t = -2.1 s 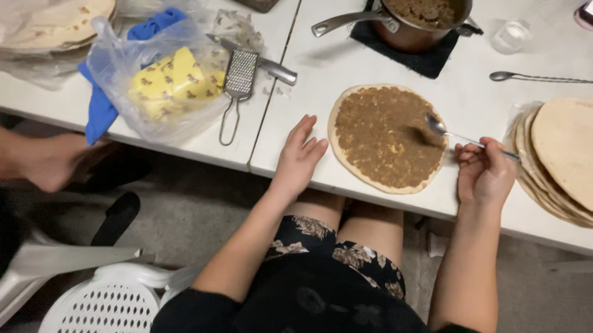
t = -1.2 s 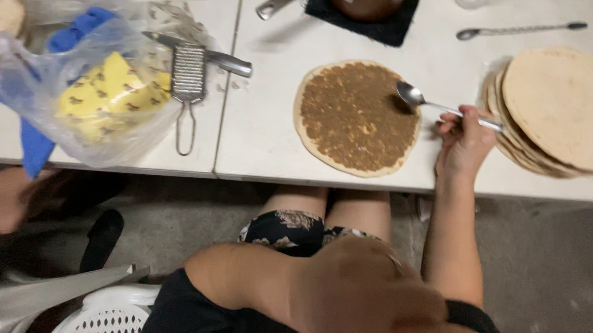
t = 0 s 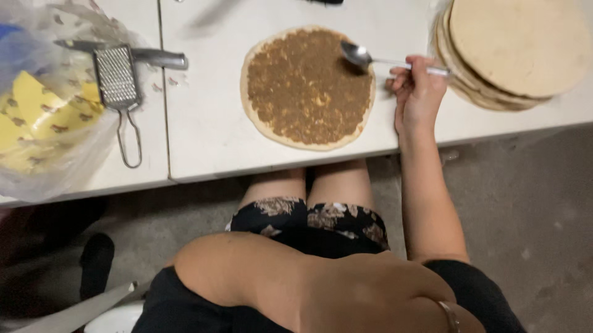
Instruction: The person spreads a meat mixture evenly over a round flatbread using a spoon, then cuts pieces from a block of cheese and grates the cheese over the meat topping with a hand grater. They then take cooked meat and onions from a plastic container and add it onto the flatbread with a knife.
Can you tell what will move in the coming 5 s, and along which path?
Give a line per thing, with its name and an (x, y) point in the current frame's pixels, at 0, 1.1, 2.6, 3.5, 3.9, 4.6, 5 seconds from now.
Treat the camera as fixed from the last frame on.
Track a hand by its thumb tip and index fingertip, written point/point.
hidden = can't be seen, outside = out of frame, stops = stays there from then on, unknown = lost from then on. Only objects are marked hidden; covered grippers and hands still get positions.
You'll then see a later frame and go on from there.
metal spreading spoon: (393, 63) (348, 79) (366, 76) (367, 82) (386, 84) (384, 81) (386, 86)
left hand: (422, 312)/(432, 306) (270, 130)/(238, 99) (264, 125)/(245, 102) (262, 125)/(244, 102) (261, 125)/(243, 103) (239, 100)/(227, 81) (216, 67)/(219, 60)
right hand: (420, 55)/(412, 57) (365, 71)/(357, 80) (388, 67)/(382, 72) (393, 67)/(388, 73) (410, 73)/(403, 78) (413, 71)/(403, 75) (413, 76)/(403, 80)

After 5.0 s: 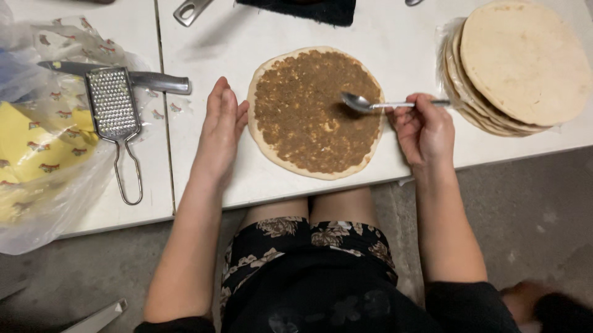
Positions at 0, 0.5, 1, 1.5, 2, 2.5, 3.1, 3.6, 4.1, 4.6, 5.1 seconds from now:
metal spreading spoon: (395, 105) (413, 84) (375, 67) (401, 108) (425, 90) (408, 106) (408, 103) (409, 101) (415, 96) (443, 85) (415, 79)
metal spoon with ornate handle: hidden hidden hidden hidden outside outside outside outside outside (262, 48) (267, 60)
left hand: (225, 91)/(224, 79) (283, 53)/(281, 46) (322, 103)/(316, 105) (273, 50)/(273, 53) (303, 51)/(299, 46) outside outside outside (305, 14)/(298, 10) (214, 30)/(219, 33) (226, 37)/(236, 43)
right hand: (422, 94)/(412, 98) (445, 76)/(433, 82) (381, 74)/(389, 72) (430, 95)/(421, 102) (461, 88)/(446, 91) (441, 108)/(429, 107) (441, 106)/(428, 107) (441, 103)/(429, 104) (451, 98)/(437, 98) (490, 78)/(466, 87) (457, 57)/(437, 76)

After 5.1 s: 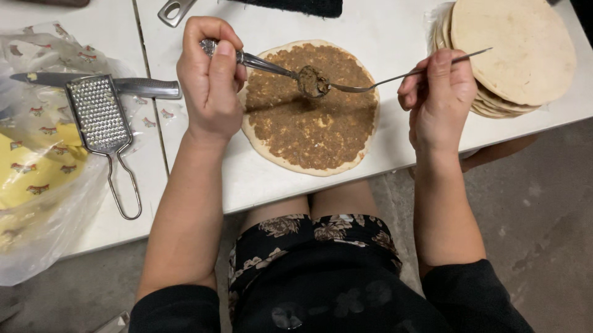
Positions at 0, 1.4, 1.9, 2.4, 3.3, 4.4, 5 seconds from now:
metal spreading spoon: (408, 75) (387, 113) (414, 97) (406, 96) (382, 97) (381, 108) (385, 109)
metal spoon with ornate handle: (265, 66) (261, 59) outside hidden hidden hidden hidden
left hand: (222, 44)/(231, 49) (219, 41)/(230, 44) outside (357, 3)/(350, 9) (262, 136)/(241, 121) (283, 179)/(223, 113) (287, 171)/(231, 112)
right hand: (447, 51)/(428, 71) (411, 99)/(405, 105) (445, 88)/(428, 95) (442, 90)/(425, 95) (405, 90)/(397, 94) (405, 101)/(396, 103) (412, 103)/(402, 104)

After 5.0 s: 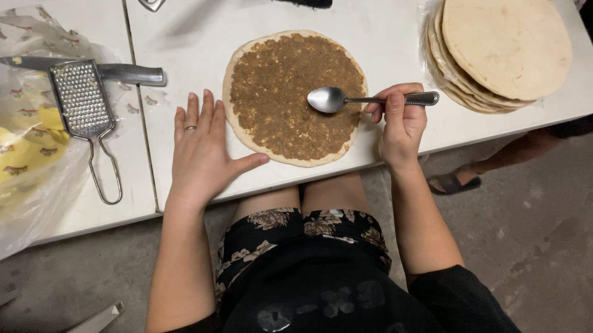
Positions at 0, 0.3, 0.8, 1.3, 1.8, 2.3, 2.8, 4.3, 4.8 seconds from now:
metal spreading spoon: (371, 100) (376, 95) (380, 87) (363, 94) (380, 92) (378, 93) (367, 103) (377, 86) (382, 86)
left hand: (271, 161)/(216, 101) (273, 160)/(217, 102) (273, 160)/(218, 101) (274, 159)/(219, 100) (273, 159)/(219, 100) (274, 160)/(219, 101) (273, 159)/(219, 100) outside outside
right hand: (396, 94)/(388, 95) (399, 89)/(392, 91) (397, 76)/(389, 83) (387, 78)/(381, 85) (403, 78)/(397, 86) (394, 83)/(389, 89) (392, 87)/(387, 94) (412, 70)/(398, 77) (418, 72)/(402, 78)

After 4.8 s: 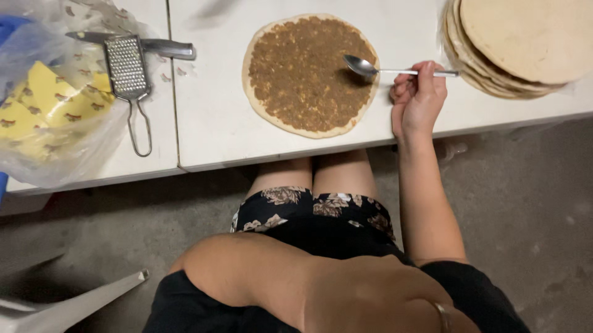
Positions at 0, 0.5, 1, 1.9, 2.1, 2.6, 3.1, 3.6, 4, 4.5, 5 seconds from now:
metal spreading spoon: (399, 71) (401, 74) (393, 81) (392, 79) (399, 80) (397, 87) (394, 81) (405, 75) (394, 82) (380, 103) (378, 93)
left hand: outside/(435, 329) (443, 306)/(473, 299) (330, 168)/(309, 170) (297, 144)/(242, 91) (298, 144)/(242, 91) (299, 143)/(243, 90) stops
right hand: (436, 56)/(420, 63) (437, 63)/(423, 70) (426, 67)/(416, 74) (414, 63)/(408, 73) (419, 67)/(412, 78) (416, 82)/(410, 86) (417, 63)/(410, 73) (422, 67)/(416, 72) (418, 72)/(414, 77) (401, 93)/(398, 100) (390, 89)/(389, 94)

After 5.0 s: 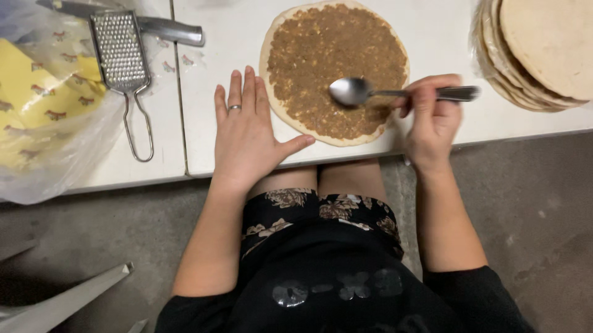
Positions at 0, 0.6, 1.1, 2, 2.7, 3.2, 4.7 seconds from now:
metal spreading spoon: (400, 93) (420, 96) (439, 82) (429, 83) (427, 78) (400, 86) (401, 80)
left hand: (313, 142)/(254, 78) (313, 144)/(254, 81) (317, 61)/(288, 37) outside (254, 109)/(238, 121) (254, 111)/(239, 123) (251, 116)/(240, 127)
right hand: (415, 90)/(412, 95) (447, 82)/(436, 92) (478, 79)/(464, 83) (465, 83)/(449, 84) (463, 71)/(445, 76) (427, 72)/(415, 80) (421, 71)/(415, 77)

